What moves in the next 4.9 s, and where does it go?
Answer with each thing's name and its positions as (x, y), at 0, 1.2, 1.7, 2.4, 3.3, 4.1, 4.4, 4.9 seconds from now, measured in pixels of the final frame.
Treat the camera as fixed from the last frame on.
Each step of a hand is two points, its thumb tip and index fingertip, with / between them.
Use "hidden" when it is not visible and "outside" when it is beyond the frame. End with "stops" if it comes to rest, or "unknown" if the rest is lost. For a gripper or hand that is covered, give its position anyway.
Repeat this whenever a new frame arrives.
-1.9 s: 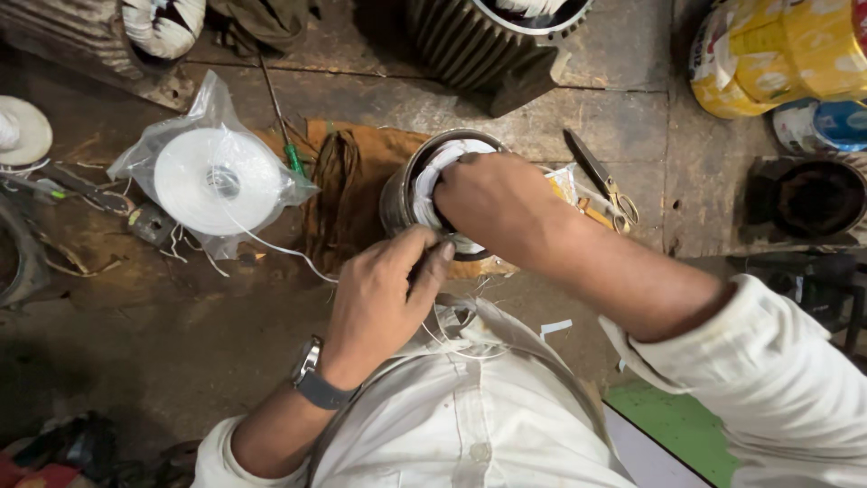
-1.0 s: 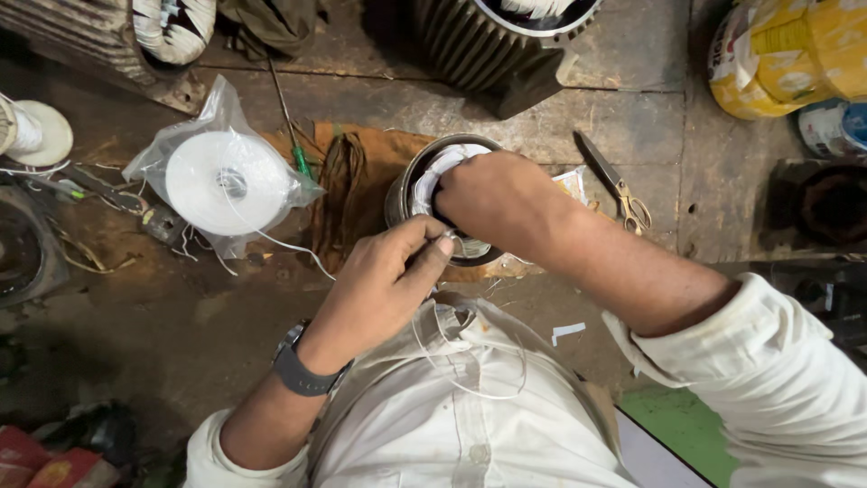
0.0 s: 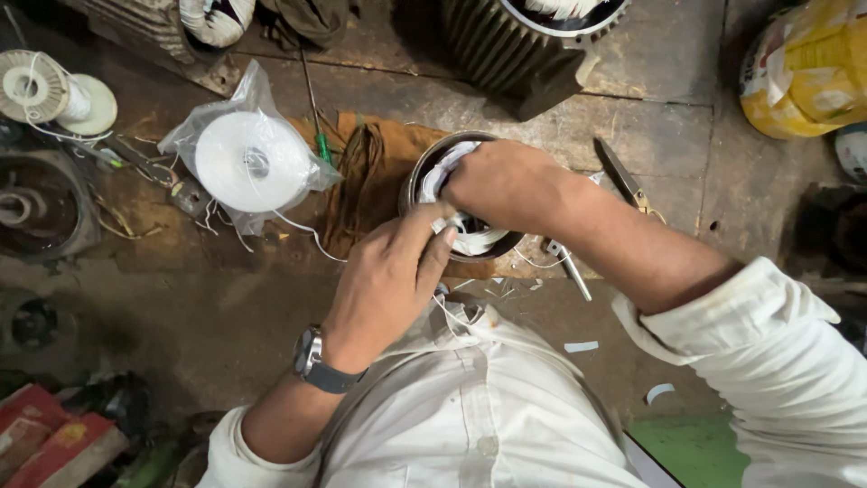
white lacing tape: (336, 258) (375, 274) (374, 286) (509, 322) (497, 266) (383, 224) (385, 222) (377, 223)
thin wire lacing needle: hidden hidden hidden (644, 304) (593, 193) (560, 169) (534, 153) (533, 184)
left hand: (452, 234)/(443, 216) (489, 271)/(490, 262) (490, 278)/(486, 268) (494, 294)/(484, 282) (486, 260)/(469, 249) (509, 190)/(501, 178) (499, 182)/(491, 175) (500, 199)/(489, 197)
right hand: (474, 202)/(472, 199) (452, 334)/(434, 309) (483, 336)/(475, 327) (700, 302)/(699, 291) (578, 193)/(588, 184) (576, 179)/(581, 172) (545, 155)/(551, 147) (546, 176)/(557, 174)

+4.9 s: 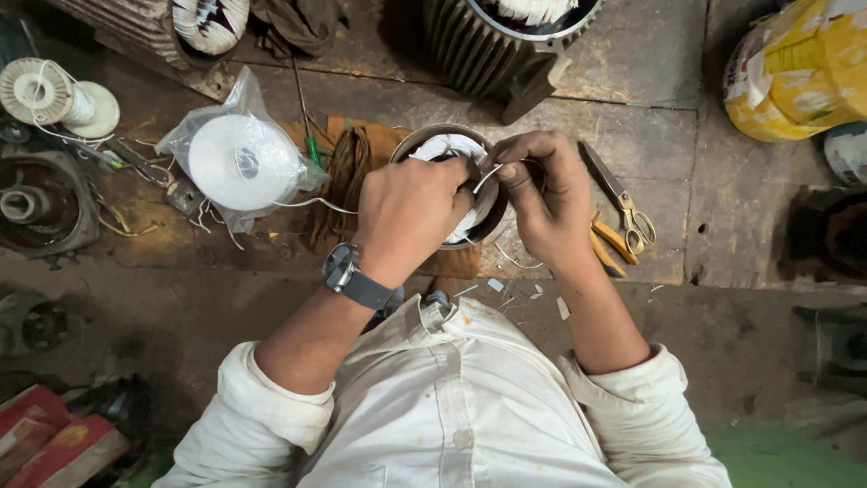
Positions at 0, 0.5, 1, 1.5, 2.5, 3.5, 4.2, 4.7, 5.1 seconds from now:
white lacing tape: (345, 211) (345, 216) (343, 217) (339, 217) (413, 242) (415, 242) (422, 305) (440, 259) (462, 258)
thin wire lacing needle: (490, 172) (520, 183) (482, 181) (456, 196) (449, 194) (440, 193) stops
left hand: (463, 189)/(454, 188) (467, 191)/(451, 173) (465, 193)/(454, 183) (455, 205)/(451, 179) (409, 255)/(422, 217) (402, 255)/(417, 225) (420, 250)/(412, 253) (417, 300)/(429, 253) (436, 277)/(444, 233)
right hand: (502, 164)/(513, 162) (530, 174)/(539, 169) (497, 186)/(494, 168) (483, 196)/(478, 183) (487, 188)/(485, 177) (496, 203)/(473, 181) (433, 267)/(437, 246) (447, 340)/(451, 320) (469, 355)/(449, 330)

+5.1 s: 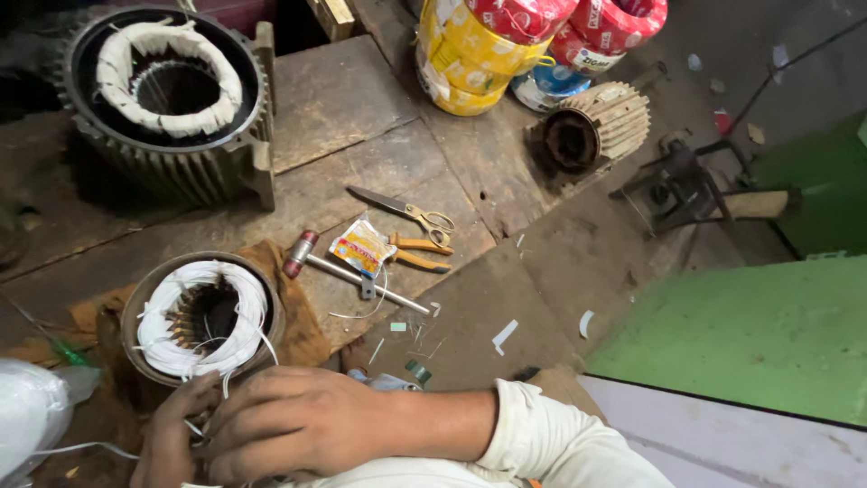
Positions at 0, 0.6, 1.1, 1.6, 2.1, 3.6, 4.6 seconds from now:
white lacing tape: (224, 386) (220, 413) (172, 393) (176, 388) (180, 399) (168, 438) (171, 449)
thin wire lacing needle: (136, 353) (136, 353) (153, 354) (74, 352) (220, 366) (178, 459) hidden
left hand: (230, 412)/(209, 367) (184, 422)/(176, 398) (160, 409)/(153, 378) (156, 409)/(155, 376) (157, 417)/(154, 388) (172, 443)/(135, 415) (204, 444)/(197, 437)
right hand: (256, 482)/(220, 476) (268, 401)/(232, 400) (214, 315)/(204, 290) (170, 312)/(142, 299) (209, 327)/(214, 324) (225, 450)/(209, 451) outside

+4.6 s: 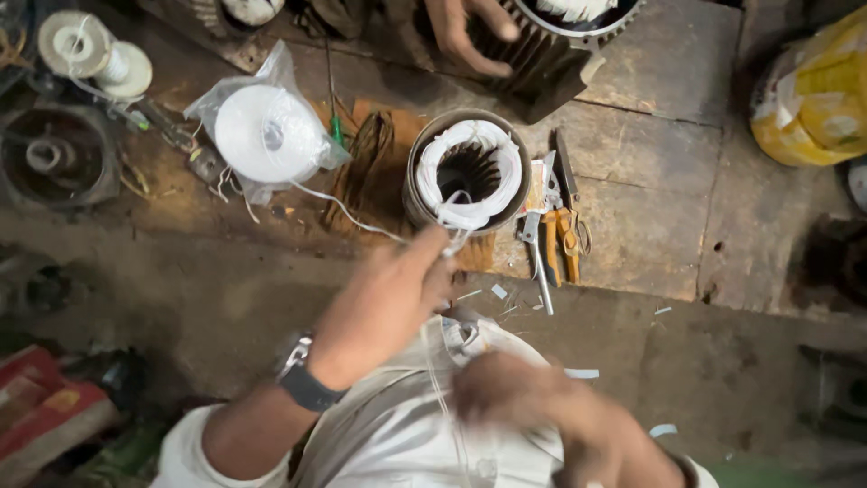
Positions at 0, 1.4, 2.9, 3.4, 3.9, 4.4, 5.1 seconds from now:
white lacing tape: (450, 251) (573, 237) (492, 239) (449, 231) (455, 222) (438, 219) (439, 265)
thin wire lacing needle: hidden (647, 264) (508, 199) (462, 190) hidden hidden hidden
left hand: (446, 265)/(441, 256) (504, 172)/(481, 173) (478, 240)/(481, 204) (427, 234)/(441, 208) (427, 232)/(445, 205) (408, 224)/(429, 207) (426, 254)/(429, 234)
right hand: (574, 480)/(499, 432) (658, 256)/(610, 277) (509, 224)/(499, 191) (468, 217)/(470, 192) (472, 211)/(473, 188) (458, 221)/(463, 193) (543, 324)/(533, 327)

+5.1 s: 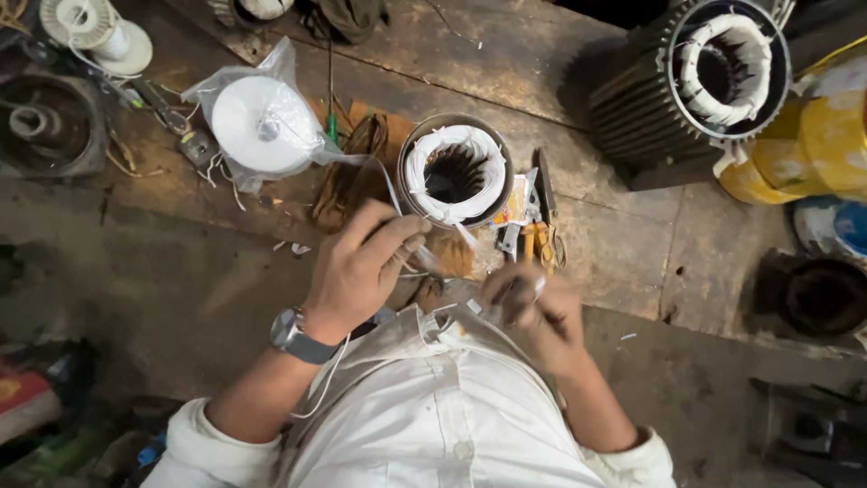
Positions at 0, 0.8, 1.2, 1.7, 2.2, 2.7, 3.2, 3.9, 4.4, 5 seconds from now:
white lacing tape: (427, 251) (488, 277) (527, 348) (488, 275) (436, 222) (422, 208) (419, 217) (411, 243) (448, 240) (439, 210)
left hand: (414, 241)/(419, 221) (462, 187)/(452, 193) (537, 350)/(488, 344) (523, 301)/(502, 254) (442, 246)/(433, 206) (412, 229)/(421, 210) (403, 239)/(409, 225) (427, 241)/(433, 219) (451, 261)/(468, 221) (425, 221)/(437, 197)
right hand: (520, 309)/(510, 316) (472, 379)/(488, 374) (536, 376)/(536, 328) (542, 358)/(539, 335) (519, 274)/(504, 227) (444, 241)/(421, 216) (457, 271)/(432, 219) (441, 271)/(432, 235) (466, 286)/(463, 270) (464, 239)/(467, 186)

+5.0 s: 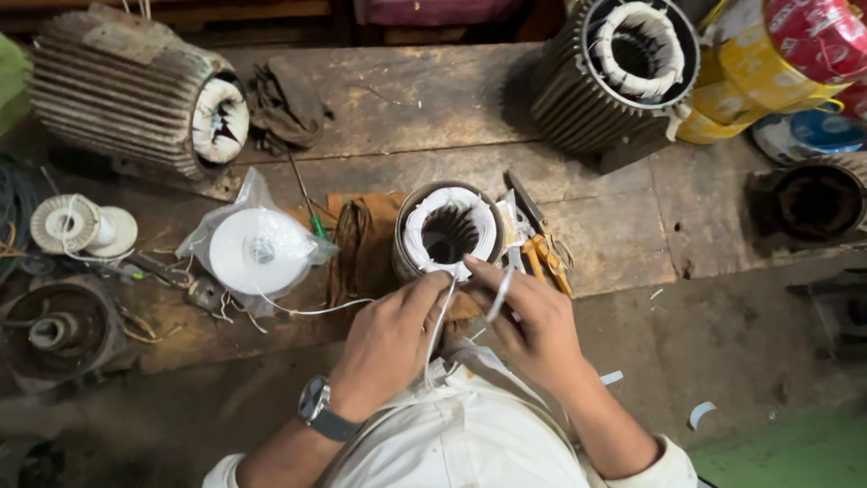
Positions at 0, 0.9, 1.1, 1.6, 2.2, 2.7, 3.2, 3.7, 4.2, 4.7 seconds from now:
brass-handled scissors: (539, 228) (539, 228) (539, 228) (539, 228) (590, 239) (533, 289) (561, 265) (615, 271) (647, 296) (647, 296)
white lacing tape: (454, 287) (346, 298) (343, 279) (440, 276) (437, 287) (483, 330) (386, 383) (495, 346) (495, 356) (567, 337)
thin wire lacing needle: hidden hidden hidden hidden hidden hidden hidden hidden (562, 373) (659, 356)
left hand: (445, 300)/(446, 275) (212, 272)/(187, 315) (168, 274)/(169, 287) (386, 301)/(342, 283) (512, 295)/(515, 279) (490, 346)/(477, 352) (386, 402)/(357, 404) (505, 377)/(511, 378) (500, 394)/(493, 377) (562, 367)/(550, 354)
right hand: (484, 300)/(469, 257) (520, 280)/(513, 273) (518, 254)/(509, 257) (565, 255)/(573, 243) (605, 276)/(596, 273) (566, 334)/(578, 292) (599, 302)/(599, 287) (610, 300)/(595, 283) (599, 376)/(598, 368) (655, 381)/(655, 351)

